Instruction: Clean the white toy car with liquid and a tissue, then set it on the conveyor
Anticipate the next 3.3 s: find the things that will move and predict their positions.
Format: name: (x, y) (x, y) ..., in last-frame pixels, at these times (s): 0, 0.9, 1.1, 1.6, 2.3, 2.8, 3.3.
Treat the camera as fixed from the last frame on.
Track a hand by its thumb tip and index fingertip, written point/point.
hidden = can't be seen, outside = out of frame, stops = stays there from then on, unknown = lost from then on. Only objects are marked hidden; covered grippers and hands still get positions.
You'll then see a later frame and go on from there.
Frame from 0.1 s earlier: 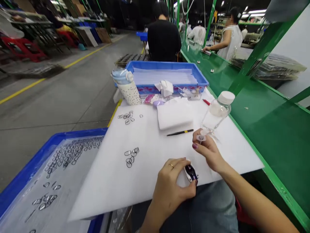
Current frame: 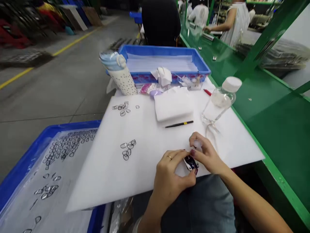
white and black toy car: (191, 164) (190, 163) (190, 163) (190, 163) (191, 169) (186, 159) (185, 158)
clear plastic syringe: (197, 145) (220, 150) (221, 150) (222, 155) (170, 103) (172, 101) (172, 101)
white wiping tissue: (216, 135) (216, 135) (216, 135) (216, 135) (216, 135) (216, 146) (214, 146)
left hand: (187, 168)/(191, 154) (189, 166)/(190, 157) (189, 165)/(190, 157) (190, 165)/(190, 156) (189, 174)/(191, 158) (184, 167)/(190, 156) (184, 167)/(190, 155)
right hand: (193, 146)/(196, 146) (236, 137)/(220, 158) (238, 139)/(219, 160) (239, 137)/(220, 163) (172, 81)/(168, 100) (215, 126)/(214, 128) (215, 126)/(217, 130)

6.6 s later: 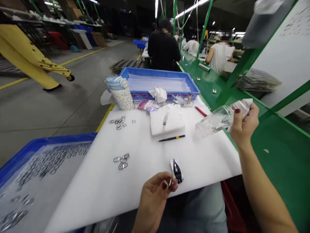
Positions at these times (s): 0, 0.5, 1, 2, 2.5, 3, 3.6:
white wiping tissue: (243, 107) (208, 162) (201, 166) (185, 172) (191, 173) (190, 174) (184, 182)
clear bottle with white cap: (219, 120) (210, 124) stops
small black-rimmed clear window piece: (170, 183) (167, 177) (173, 179) (174, 166) (174, 166) (174, 166) hidden
left hand: (167, 179)/(170, 178) (169, 178)/(171, 175) (171, 179)/(173, 176) (172, 174)/(173, 165) (172, 174)/(173, 165) (171, 174)/(173, 164) (173, 173)/(177, 165)
right hand: (231, 112)/(235, 107) (197, 163)/(193, 163) (197, 167)/(190, 165) (181, 169)/(181, 173) (180, 169)/(180, 174) (180, 169)/(181, 174) (184, 180)/(181, 178)

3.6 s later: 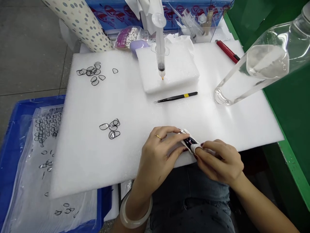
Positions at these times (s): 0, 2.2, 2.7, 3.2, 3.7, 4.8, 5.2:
white and black toy car: (190, 142) hidden outside stops
white and black toy car: hidden (300, 101) (177, 148) (191, 143) (191, 140) (192, 145) (188, 142)
clear plastic syringe: (160, 50) (160, 50) (160, 50) hidden (243, 125) (244, 33) (172, 57)
white wiping tissue: (196, 148) (226, 123) (226, 123) hidden hidden hidden (221, 113)
left hand: (183, 143)/(188, 134) (177, 144)/(188, 137) (178, 152)/(181, 140) (199, 145)/(191, 128) (198, 144)/(190, 129) (197, 152)/(191, 132) (188, 150)/(192, 134)
right hand: (198, 151)/(195, 150) (281, 114)/(289, 104) (171, 78)/(176, 71) unknown

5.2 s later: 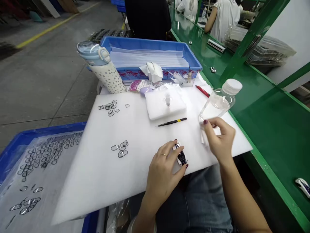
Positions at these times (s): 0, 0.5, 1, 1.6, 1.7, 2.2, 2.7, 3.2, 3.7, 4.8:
white wiping tissue: (203, 131) (211, 136) (219, 141) (230, 148) (228, 149) (219, 149) (176, 162) (186, 160) (176, 162) (187, 150)
small black-rimmed clear window piece: hidden hidden hidden (121, 152) (121, 152) (160, 157) (166, 163) (172, 161) (170, 162) (177, 149)
left hand: (181, 162)/(183, 148) (119, 155)/(122, 151) (124, 150)/(131, 150) (120, 162)/(133, 156) (123, 158)/(131, 156) (158, 157)/(158, 154) (169, 162)/(168, 157) (171, 162)/(170, 158) (174, 160)/(172, 157) (176, 157)/(177, 148)
right hand: (199, 118)/(198, 121) (216, 122)/(216, 127) unknown

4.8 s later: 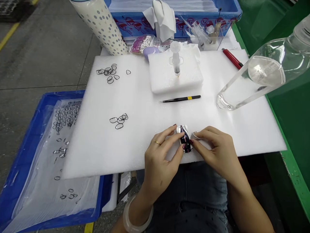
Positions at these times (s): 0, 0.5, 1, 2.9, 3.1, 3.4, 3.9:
white and black toy car: (185, 138) (187, 139) (188, 140) outside stops
white and black toy car: (271, 25) (271, 25) (271, 25) (271, 25) (281, 71) stops
white wiping tissue: (196, 136) (193, 146) (256, 121) (247, 119) stops
left hand: (181, 143)/(184, 133) (182, 147)/(193, 131) (188, 150)/(190, 131) (175, 151)/(178, 147) (171, 158)/(178, 149) (250, 199)/(252, 195) (256, 172)/(253, 167)
right hand: (193, 138)/(192, 139) (198, 149)/(193, 146) (251, 127)/(250, 118) outside (284, 77)/(288, 88) (290, 71)/(295, 86) (281, 69)/(291, 67)

